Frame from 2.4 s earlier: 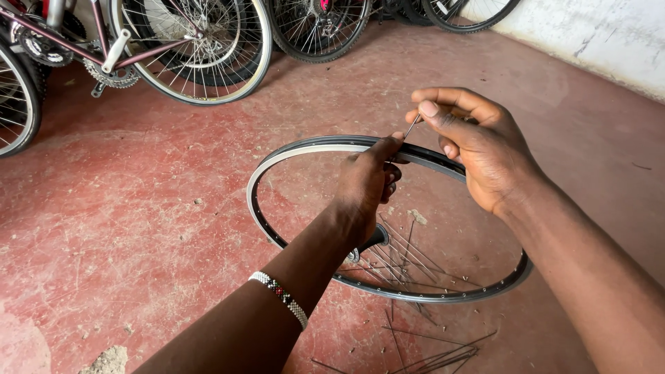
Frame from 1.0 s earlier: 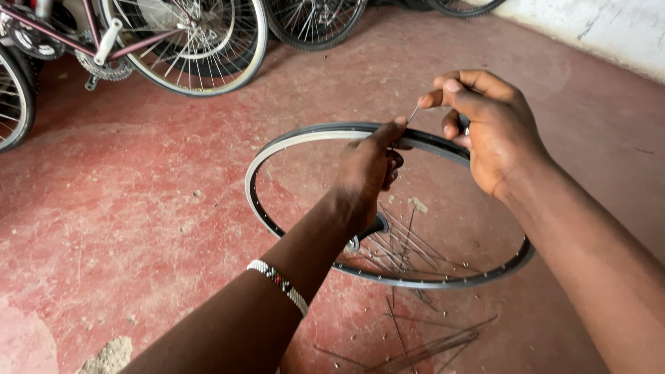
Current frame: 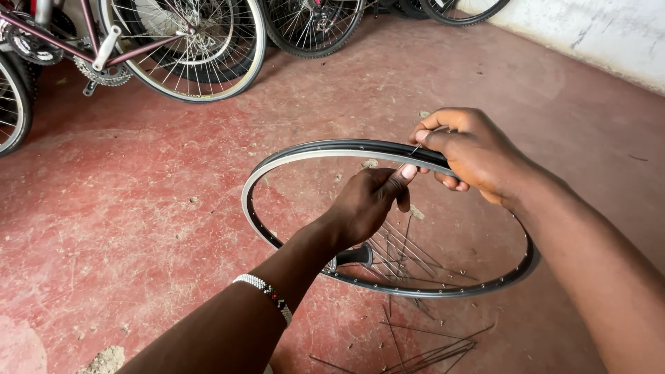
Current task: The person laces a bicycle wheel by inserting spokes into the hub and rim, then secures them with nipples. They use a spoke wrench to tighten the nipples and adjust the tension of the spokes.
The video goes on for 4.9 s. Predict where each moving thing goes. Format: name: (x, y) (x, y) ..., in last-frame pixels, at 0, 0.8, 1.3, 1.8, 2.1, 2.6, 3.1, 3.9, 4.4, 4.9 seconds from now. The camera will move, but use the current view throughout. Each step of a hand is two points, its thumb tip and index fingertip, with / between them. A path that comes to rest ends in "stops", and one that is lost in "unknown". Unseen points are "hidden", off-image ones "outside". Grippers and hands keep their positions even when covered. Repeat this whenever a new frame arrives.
black and silver bicycle rim: (390, 218) (341, 185) (285, 214) (272, 219) (269, 217) (237, 238) stops
black wheel hub: (350, 257) (321, 257) (319, 262) hidden hidden hidden hidden (441, 209) (426, 198) (397, 193)
thin metal spoke: (409, 160) (382, 155) (376, 149) (385, 161) (382, 165) (387, 171) (404, 138) (373, 158) (403, 173) (399, 155)
left hand: (410, 166)/(405, 209) (391, 158)/(387, 197) (386, 149)/(361, 196) (391, 164)/(367, 209) (389, 166)/(364, 212) (399, 171)/(375, 212) (422, 132)/(425, 178) (361, 112)/(384, 138) (413, 181)/(418, 199) (395, 155)/(399, 171)
right hand: (423, 135)/(414, 140) (421, 169)/(407, 172) (355, 240)/(357, 238) (305, 306)/(306, 305) (312, 297)/(313, 294) (355, 293)/(355, 293) (381, 213)/(372, 228) (427, 167)/(427, 160) (419, 163)/(431, 158) (409, 171)/(425, 156)

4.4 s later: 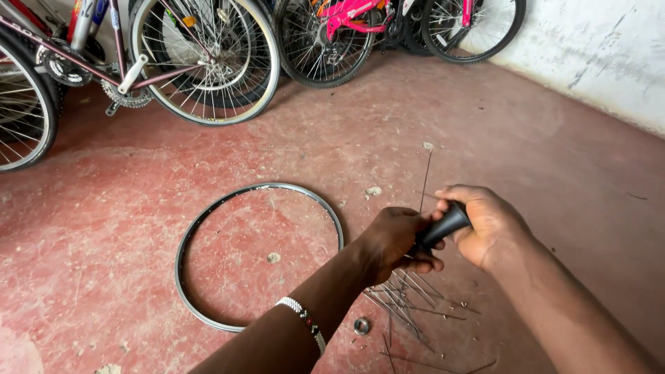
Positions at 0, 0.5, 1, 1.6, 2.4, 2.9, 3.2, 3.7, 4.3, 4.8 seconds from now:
black wheel hub: (443, 226) (417, 221) (428, 221) (429, 221) (423, 222) (419, 216) (418, 221) (414, 223) (409, 239) (409, 276)
thin metal spoke: (422, 203) (420, 187) (417, 168) (414, 163) (399, 181) (407, 170) (416, 151) (406, 144) (398, 156) (381, 197)
thin metal spoke: (430, 195) (425, 198) (430, 177) (419, 176) (443, 153) (422, 181) (438, 152) (431, 148) (421, 153) (394, 201)
left hand: (432, 211)/(435, 227) (417, 186)/(419, 200) (418, 179)/(419, 194) (410, 180)/(415, 195) (399, 194)/(408, 202) (409, 182)/(414, 200) (416, 180)/(411, 194) (393, 178)/(403, 174) (393, 207)/(397, 199) (396, 159)/(406, 164)
right hand: (437, 195)/(448, 191) (428, 201)/(442, 188) (434, 202)/(442, 184) (426, 194)/(422, 201) (447, 181)/(438, 194) (429, 177)/(421, 201) (437, 175)/(421, 200) (426, 176)/(415, 187) (421, 198)/(414, 206) (409, 242)/(411, 256)

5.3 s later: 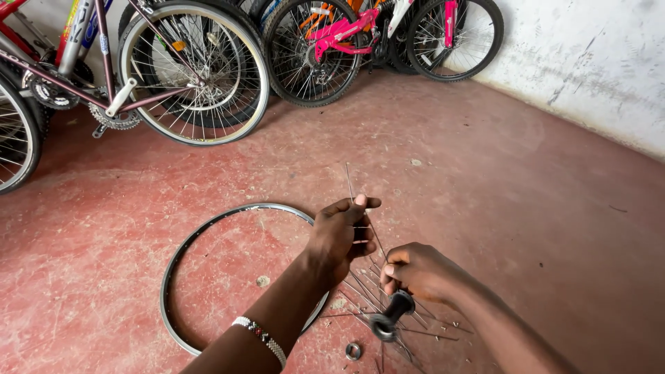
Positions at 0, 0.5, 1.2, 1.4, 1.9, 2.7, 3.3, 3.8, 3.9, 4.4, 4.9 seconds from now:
black wheel hub: (392, 315) (375, 289) (373, 295) (370, 296) (383, 305) (376, 259) (370, 274) (381, 284) (382, 286) (396, 302) (389, 294)
thin metal spoke: (352, 203) (358, 217) (353, 219) (357, 218) (356, 220) (446, 206) (421, 200) (456, 298) (460, 302) (423, 295) hidden
thin metal spoke: (377, 239) (382, 214) (383, 217) (382, 215) (377, 216) (441, 211) (419, 200) (426, 223) (425, 228) (415, 240) (417, 235)
left hand: (362, 199)/(378, 204) (370, 199)/(380, 193) (361, 196)/(374, 190) (366, 202)/(382, 192) (366, 188)/(373, 187) (365, 232)/(373, 243) (360, 235)/(363, 248) (371, 264)/(380, 269) (389, 263)/(389, 275) (403, 268)/(391, 291) (393, 280)/(395, 291)
right hand: (387, 269)/(387, 285) (389, 257)/(387, 268) (394, 262)/(386, 277) (389, 263)/(383, 278) (362, 274)/(358, 268) (423, 203)/(415, 211) (396, 218)/(387, 212) (410, 219)/(400, 224) (409, 224)/(401, 230) (408, 236)/(402, 243) (407, 233)/(402, 239)

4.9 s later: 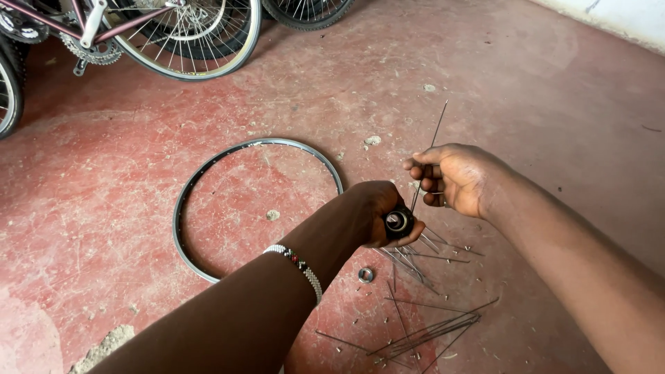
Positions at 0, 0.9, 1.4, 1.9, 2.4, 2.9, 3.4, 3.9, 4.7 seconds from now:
black wheel hub: (397, 221) (389, 219) (384, 219) (387, 218) (385, 212) (379, 214) (392, 205) (393, 210) (388, 206)
thin metal spoke: (428, 158) (414, 181) (416, 187) (421, 169) (433, 163) (437, 156) (445, 154) (443, 148) (411, 135)
left hand: (401, 207)/(403, 218) (407, 198)/(411, 202) (403, 199)/(405, 202) (417, 181)/(416, 194) (390, 181)/(401, 190) (389, 182)/(384, 196) (396, 174)/(390, 196) (400, 181)/(380, 197) (400, 181)/(394, 163)
right hand: (417, 156)/(412, 163) (410, 160)/(404, 188) (428, 165)/(426, 174) (432, 155)/(434, 163) (446, 139)/(446, 148) (455, 124)/(454, 131) (464, 123)/(464, 130) (455, 114)/(453, 123) (396, 145)/(399, 139)

